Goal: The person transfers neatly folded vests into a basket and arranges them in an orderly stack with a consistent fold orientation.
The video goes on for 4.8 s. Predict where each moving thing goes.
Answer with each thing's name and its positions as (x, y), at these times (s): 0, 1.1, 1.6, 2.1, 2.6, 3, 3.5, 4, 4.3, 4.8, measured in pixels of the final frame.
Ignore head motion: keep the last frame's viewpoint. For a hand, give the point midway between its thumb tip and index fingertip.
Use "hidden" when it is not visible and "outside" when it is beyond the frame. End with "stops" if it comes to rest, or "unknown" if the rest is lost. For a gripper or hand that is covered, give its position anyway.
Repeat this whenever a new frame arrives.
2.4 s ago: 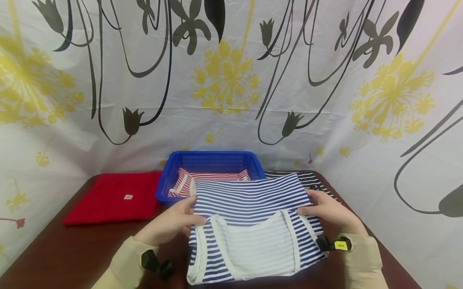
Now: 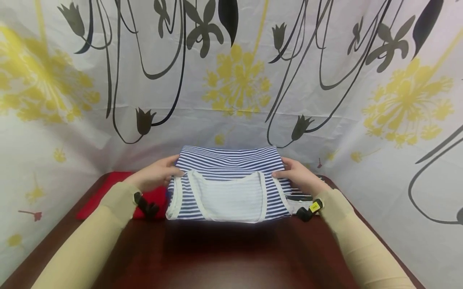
blue and white striped vest: (229, 184) (226, 167) (226, 170) (226, 173) (225, 176) (225, 178) (223, 179) (223, 180) stops
left hand: (190, 165) (190, 149) (191, 152) (192, 156) (194, 160) (194, 161) (195, 164) (196, 167) stops
right hand: (276, 166) (268, 151) (266, 154) (264, 158) (264, 160) (261, 162) (257, 165) stops

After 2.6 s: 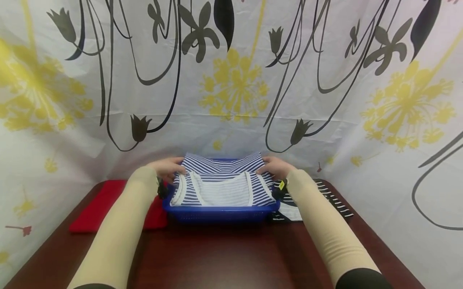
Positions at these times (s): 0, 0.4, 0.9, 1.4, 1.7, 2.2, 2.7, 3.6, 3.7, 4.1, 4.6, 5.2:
blue and white striped vest: (224, 182) (223, 184) (221, 185) (221, 186) (221, 187) (221, 189) (221, 189) (221, 191) (221, 191) (221, 192) stops
left hand: (191, 166) (191, 168) (192, 171) (194, 174) (193, 175) (193, 177) (195, 177) (195, 187) (194, 187) (193, 189) (191, 193) (200, 181)
right hand: (262, 165) (260, 167) (256, 170) (257, 170) (256, 171) (255, 173) (256, 174) (258, 178) stops

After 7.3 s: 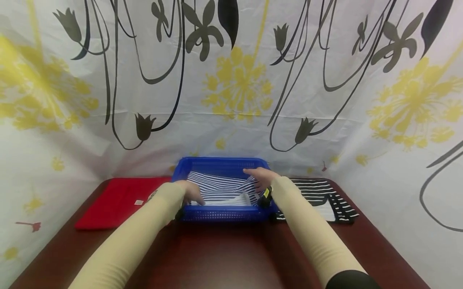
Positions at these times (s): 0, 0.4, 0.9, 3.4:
solid red folded vest: (124, 202) (124, 202) (124, 202) (92, 230)
left hand: (206, 204) (206, 204) (172, 167) unknown
right hand: (253, 171) (251, 173) (203, 159) (151, 218)

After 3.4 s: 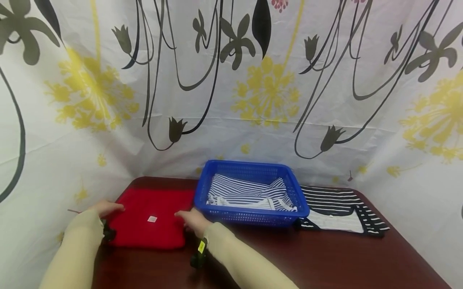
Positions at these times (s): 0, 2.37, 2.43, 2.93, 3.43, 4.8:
solid red folded vest: (150, 218) (133, 213) (133, 212) (143, 198) (157, 191) (198, 184)
right hand: (182, 215) (168, 193) (169, 191) (182, 179) (193, 172) (222, 167)

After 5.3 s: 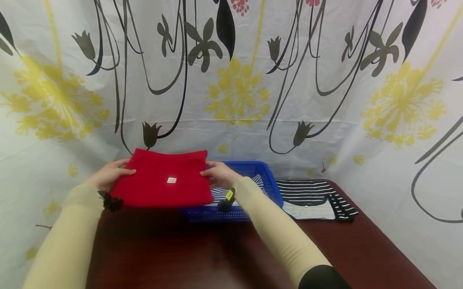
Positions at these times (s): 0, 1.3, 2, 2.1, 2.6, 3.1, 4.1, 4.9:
solid red folded vest: (166, 179) (185, 177) (195, 177) (197, 177) (206, 177) (217, 177) (223, 181) (223, 184)
left hand: (140, 165) (159, 163) (169, 163) (171, 163) (181, 162) (192, 162) (199, 166) (201, 169)
right hand: (205, 168) (222, 167) (231, 167) (232, 167) (241, 167) (251, 167) (255, 171) (255, 173)

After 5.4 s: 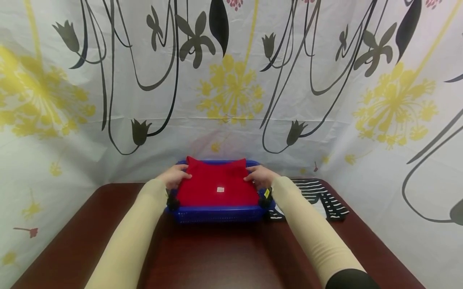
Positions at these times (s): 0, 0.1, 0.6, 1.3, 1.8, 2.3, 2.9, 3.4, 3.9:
left hand: (194, 171) (195, 172) (196, 173) (196, 175) (196, 179) (194, 181) (192, 184) (192, 193) (189, 198)
right hand: (249, 174) (249, 174) (248, 177) (249, 179) (249, 182) (249, 184) stops

